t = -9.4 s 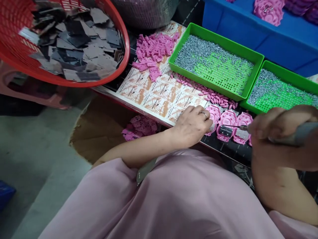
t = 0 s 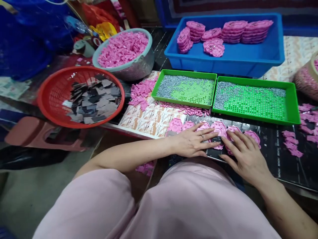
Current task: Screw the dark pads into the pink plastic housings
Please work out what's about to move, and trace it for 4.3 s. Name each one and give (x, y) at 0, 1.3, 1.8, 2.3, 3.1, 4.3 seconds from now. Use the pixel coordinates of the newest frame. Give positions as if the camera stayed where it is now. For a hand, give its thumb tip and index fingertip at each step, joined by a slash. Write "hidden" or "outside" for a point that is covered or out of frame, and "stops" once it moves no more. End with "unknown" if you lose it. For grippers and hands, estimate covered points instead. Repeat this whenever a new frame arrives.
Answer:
pink housing with grey pad: (203, 131) (190, 137) stops
pink housing with black pad: (218, 134) (210, 140) stops
pink housing with grey pad: (234, 137) (228, 145) stops
pink housing with black pad: (252, 141) (242, 155) stops
left hand: (207, 156)/(218, 144) (185, 153)/(190, 139) stops
right hand: (224, 154)/(223, 138) (169, 118)/(171, 117) (164, 119)/(168, 116) (163, 117)/(171, 118) (190, 103)/(194, 102) (176, 121)/(179, 122)

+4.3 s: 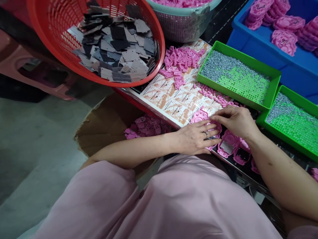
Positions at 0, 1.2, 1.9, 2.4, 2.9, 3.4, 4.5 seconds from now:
left hand: (212, 153)/(220, 140) (223, 156)/(230, 143) (223, 158)/(231, 144) (224, 157)/(231, 144) (222, 156)/(230, 143) (242, 166)/(252, 153) (240, 163)/(247, 152)
right hand: (211, 116)/(212, 116) (233, 124)/(231, 124) (233, 120)/(237, 122) (230, 104)/(228, 103) (226, 102)/(225, 102) (254, 129)/(251, 129) (248, 122)/(248, 125)

